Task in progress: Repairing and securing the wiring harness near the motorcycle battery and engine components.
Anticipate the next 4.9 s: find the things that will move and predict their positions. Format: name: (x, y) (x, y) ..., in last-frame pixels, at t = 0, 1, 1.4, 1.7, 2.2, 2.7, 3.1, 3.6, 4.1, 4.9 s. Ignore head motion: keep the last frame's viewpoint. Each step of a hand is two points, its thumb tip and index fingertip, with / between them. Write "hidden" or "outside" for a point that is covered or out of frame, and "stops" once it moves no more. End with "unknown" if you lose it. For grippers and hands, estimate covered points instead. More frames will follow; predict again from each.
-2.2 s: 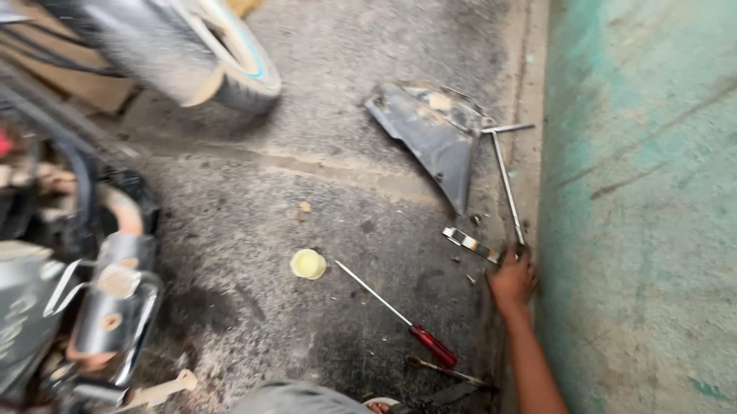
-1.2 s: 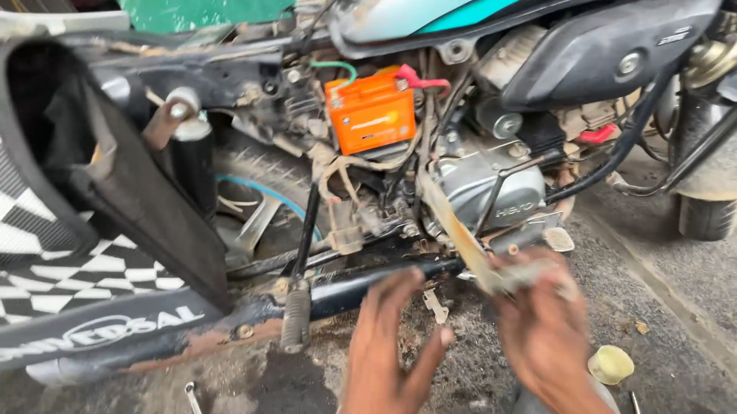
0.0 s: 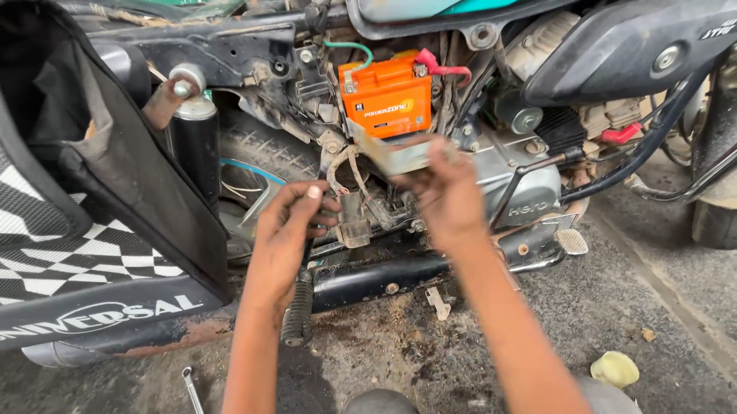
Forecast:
metal battery strap bracket: (391, 154) (403, 121) (393, 125) (394, 125) (393, 126) (388, 123) (387, 122) (391, 120) (396, 118) (402, 126)
left hand: (313, 192)/(328, 188) (425, 124)/(412, 112) (426, 114)/(402, 113) (423, 126)/(397, 114) (420, 121)/(390, 113) (418, 120)/(391, 113) (414, 117)/(391, 113) (421, 112)/(409, 104) (423, 118)/(386, 69) (427, 125)/(392, 75)
right hand: (438, 140)/(413, 147) (430, 136)/(442, 112) (417, 151)/(434, 112) (437, 142)/(440, 120) (437, 128)/(450, 125) (432, 125)/(443, 121) (430, 118)/(439, 105) (429, 123)/(431, 117) (434, 118)/(437, 108) (441, 126)/(443, 118)

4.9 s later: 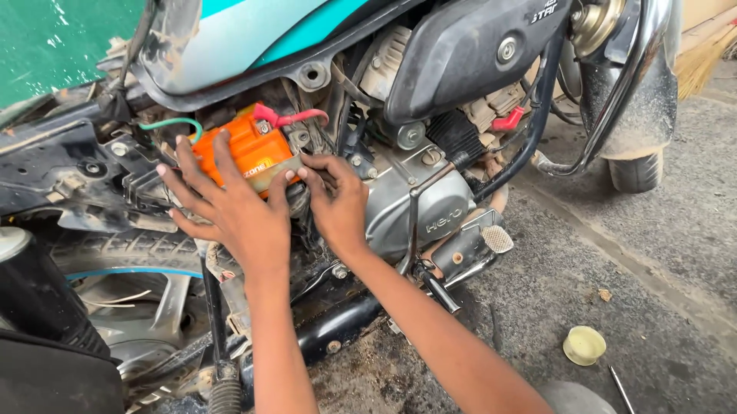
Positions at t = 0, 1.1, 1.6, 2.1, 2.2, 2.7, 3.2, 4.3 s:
metal battery strap bracket: (269, 177) hidden (264, 244) (264, 244) (264, 244) (264, 244) (264, 244) hidden
small black relay with wires: hidden hidden hidden (321, 347) (321, 347) (293, 318) (227, 343) (151, 246)
right hand: (304, 169)/(305, 159) outside unknown

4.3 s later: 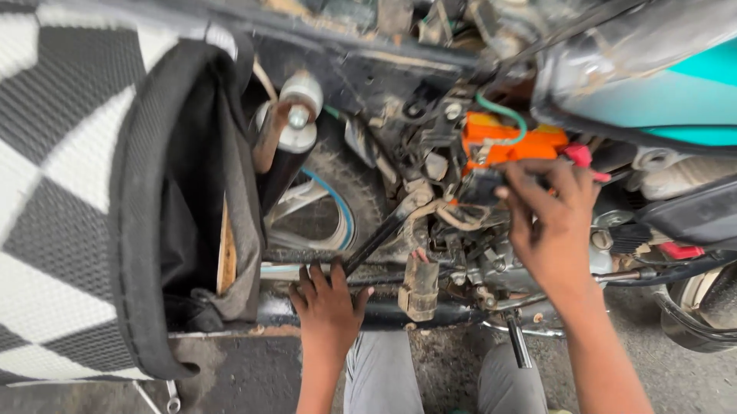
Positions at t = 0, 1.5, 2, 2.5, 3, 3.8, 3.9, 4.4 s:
beige starter relay: (419, 289) (419, 289) (419, 289) (409, 210) (441, 164) (448, 167) stops
small black relay with wires: (484, 186) (469, 196) (465, 192) (472, 199) (464, 197) (487, 196) (484, 197) hidden
left hand: (368, 290)/(334, 259) (370, 282)/(339, 264) (401, 294)/(434, 270) (431, 229)/(392, 189) (456, 178)/(407, 172) (433, 184)/(420, 171) (435, 181)/(414, 165) (424, 171)/(415, 158)
right hand: (504, 195)/(504, 170) (452, 197)/(472, 185) (457, 205)/(468, 178) (459, 198)/(473, 185) (459, 208)/(467, 179) (454, 190)/(478, 165) (451, 189)/(477, 174) (459, 184)/(479, 171)

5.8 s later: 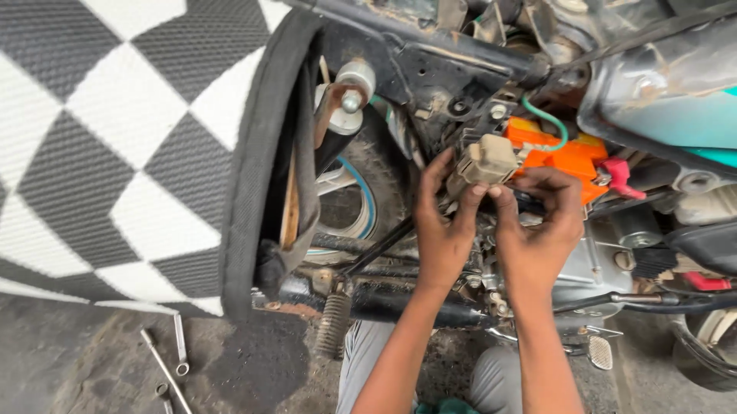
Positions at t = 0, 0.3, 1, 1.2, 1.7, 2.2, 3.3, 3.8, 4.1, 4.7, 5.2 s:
beige starter relay: (487, 162) (496, 155) (480, 162) (485, 172) (499, 169) (507, 157) (507, 168) (513, 147) (504, 162) (481, 141) hidden
left hand: (484, 184)/(449, 149) (490, 178)/(457, 144) (479, 187)/(453, 167) (482, 195)/(456, 171) (485, 198)/(470, 182) (477, 166)/(470, 137) (479, 178)/(471, 156) (479, 166)/(473, 169) (485, 196)/(470, 188) (477, 190)/(494, 153) (476, 231)/(463, 186)
right hand: (498, 182)/(532, 175) (507, 179)/(529, 184) (487, 195)/(509, 154) (501, 183)/(513, 164) (512, 173)/(527, 174) (514, 167)/(542, 169) (492, 183)/(541, 138) (512, 160)/(557, 156) (508, 189)/(548, 190) (506, 195)/(527, 194) outside

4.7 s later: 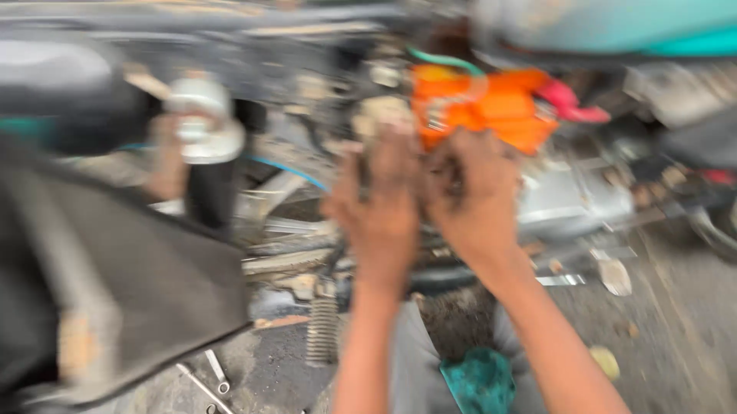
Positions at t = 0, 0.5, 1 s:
left hand: (400, 175)/(397, 133) (416, 220)/(382, 176) (375, 241)/(321, 227)
right hand: (428, 176)/(445, 174) outside outside

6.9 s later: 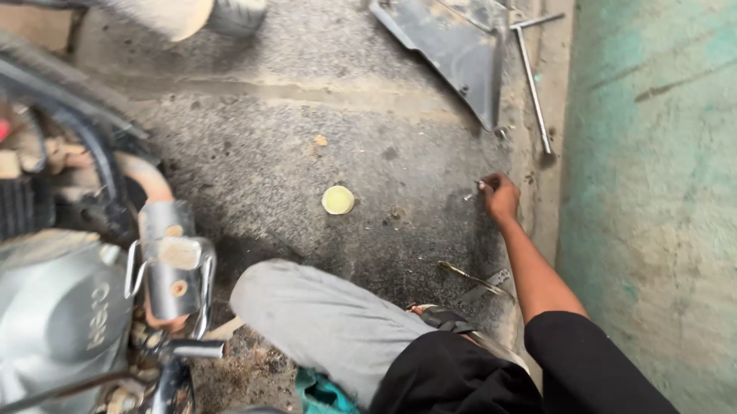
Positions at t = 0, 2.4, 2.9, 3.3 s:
small metal bolt: (468, 197) (468, 197) (456, 202) (337, 287)
right hand: (481, 181)/(485, 175) (464, 224)/(470, 218) (455, 196)/(461, 191) (368, 282)/(364, 272)

